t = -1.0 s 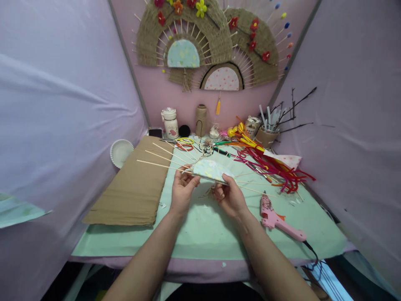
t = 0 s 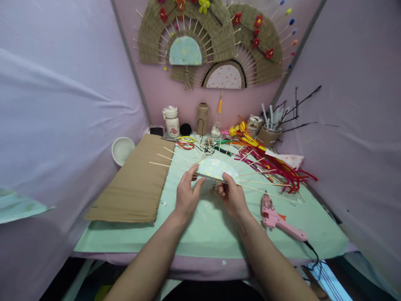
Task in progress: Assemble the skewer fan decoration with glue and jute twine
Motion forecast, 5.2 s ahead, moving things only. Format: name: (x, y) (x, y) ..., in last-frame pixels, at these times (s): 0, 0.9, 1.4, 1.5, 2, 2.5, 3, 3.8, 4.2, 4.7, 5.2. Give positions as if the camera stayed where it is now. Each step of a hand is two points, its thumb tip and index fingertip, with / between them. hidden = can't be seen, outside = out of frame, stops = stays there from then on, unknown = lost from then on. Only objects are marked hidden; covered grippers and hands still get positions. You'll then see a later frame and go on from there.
floral half-circle skewer fan with tassel: (217, 169) (216, 169) (215, 170) (215, 170) (213, 171) (215, 170) (214, 170) (208, 172) (202, 164) (206, 170) (205, 179)
left hand: (203, 178)/(198, 165) (198, 175)/(200, 168) (194, 176)/(199, 169) (196, 178)/(200, 169) (206, 179)/(197, 170) (195, 174)/(198, 170) (191, 172)/(195, 166) (198, 171)/(205, 171) (190, 166)/(201, 165) (197, 174)/(207, 179) (195, 183)/(201, 184)
right hand: (222, 172)/(222, 181) (221, 172)/(222, 182) (221, 173)/(222, 183) (221, 172)/(222, 184) (218, 174)/(218, 184) (220, 173)/(220, 183) (220, 173)/(221, 183) (219, 172)/(214, 185) (203, 186)/(206, 176) (208, 213)/(205, 208) (214, 217)/(212, 212)

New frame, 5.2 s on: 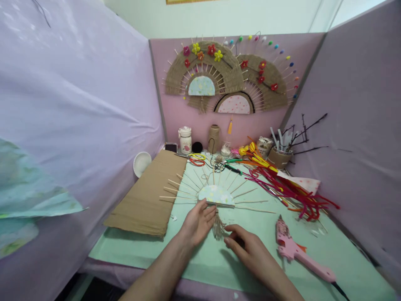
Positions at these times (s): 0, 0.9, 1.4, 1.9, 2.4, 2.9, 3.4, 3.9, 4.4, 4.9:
pink hot glue gun: (293, 250) (293, 250) (293, 250) (293, 250) (293, 250) (293, 250) (293, 250) (293, 250) (327, 250) (323, 229)
left hand: (206, 198)/(211, 200) (225, 219)/(224, 216) (217, 205)/(218, 210) (219, 187)/(224, 187) (210, 184)/(216, 185) (233, 201)/(225, 202) (229, 203)/(229, 212) (234, 205)/(238, 221) (243, 215)/(246, 232) (238, 210)/(242, 224)
right hand: (225, 237)/(222, 232) (234, 213)/(230, 218) (225, 210)/(219, 208) (230, 192)/(228, 191) (217, 206)/(215, 214) (234, 235)/(232, 233) (237, 232)/(233, 234) (273, 237)/(268, 228) (323, 249)/(334, 259) (261, 189)/(262, 188)

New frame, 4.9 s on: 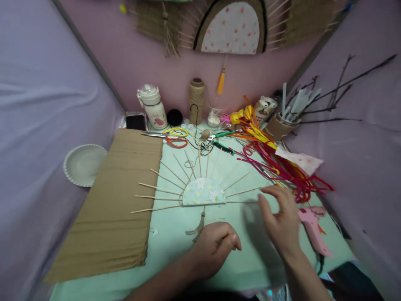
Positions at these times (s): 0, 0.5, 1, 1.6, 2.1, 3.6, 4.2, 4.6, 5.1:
small ball of jute twine: (206, 135) (206, 135) (197, 104) (213, 91) (201, 95) (233, 121) (205, 222) (196, 258) outside
left hand: (235, 234)/(239, 250) (188, 231)/(191, 224) (192, 230)/(194, 222) (200, 212)/(203, 207) (206, 172)/(202, 173) (221, 196)/(221, 192) (211, 221)/(209, 214) (193, 246)/(208, 238) (191, 284)/(208, 271)
right hand: (263, 196)/(263, 192) (208, 132)/(205, 125) (203, 107)/(199, 102) (210, 96)/(215, 90) (198, 94)/(199, 91) (236, 128)/(240, 119) (214, 231)/(204, 215) (222, 235)/(224, 244) (348, 222)/(328, 214)

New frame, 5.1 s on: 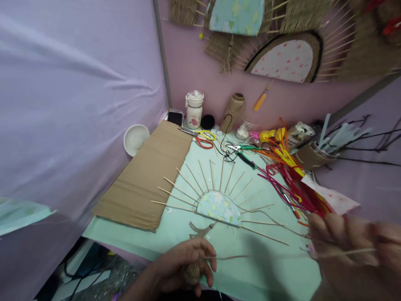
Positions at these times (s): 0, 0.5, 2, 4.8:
small ball of jute twine: (191, 272) (182, 231) (197, 234) (238, 136)
black smartphone: (175, 118) (175, 118) (175, 118) (170, 96)
left hand: (198, 254)/(213, 254) (181, 218)/(194, 219) (204, 236)/(214, 228) (179, 99)/(159, 84)
right hand: (372, 240)/(351, 231) (301, 214)/(309, 192) (232, 215)/(228, 185) unknown

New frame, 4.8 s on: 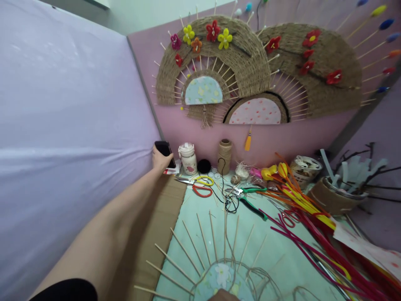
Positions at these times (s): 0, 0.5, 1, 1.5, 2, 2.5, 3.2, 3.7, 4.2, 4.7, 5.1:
black smartphone: (165, 153) (182, 184) (242, 251) (251, 254) (253, 256) (247, 256) (245, 256) (234, 256) (232, 258) (237, 260) (241, 264)
left hand: (174, 153)/(156, 145) (185, 177)/(180, 167) (225, 207)/(235, 215) (222, 207)/(239, 216) (219, 209)/(236, 213) (223, 220)/(236, 213) (229, 227)/(228, 217) (227, 220)/(220, 221) (227, 220)/(219, 223) (222, 216)/(221, 228) (221, 219)/(222, 231)

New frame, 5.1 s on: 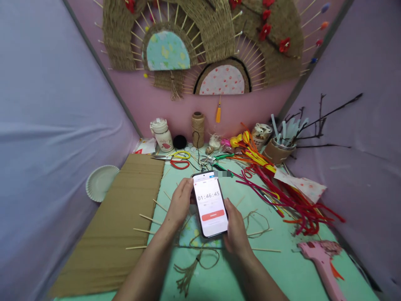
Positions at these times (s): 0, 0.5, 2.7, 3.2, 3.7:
black smartphone: (211, 205) (210, 207) hidden hidden (145, 149)
left hand: (194, 178)/(196, 188) (202, 201)/(206, 199) unknown

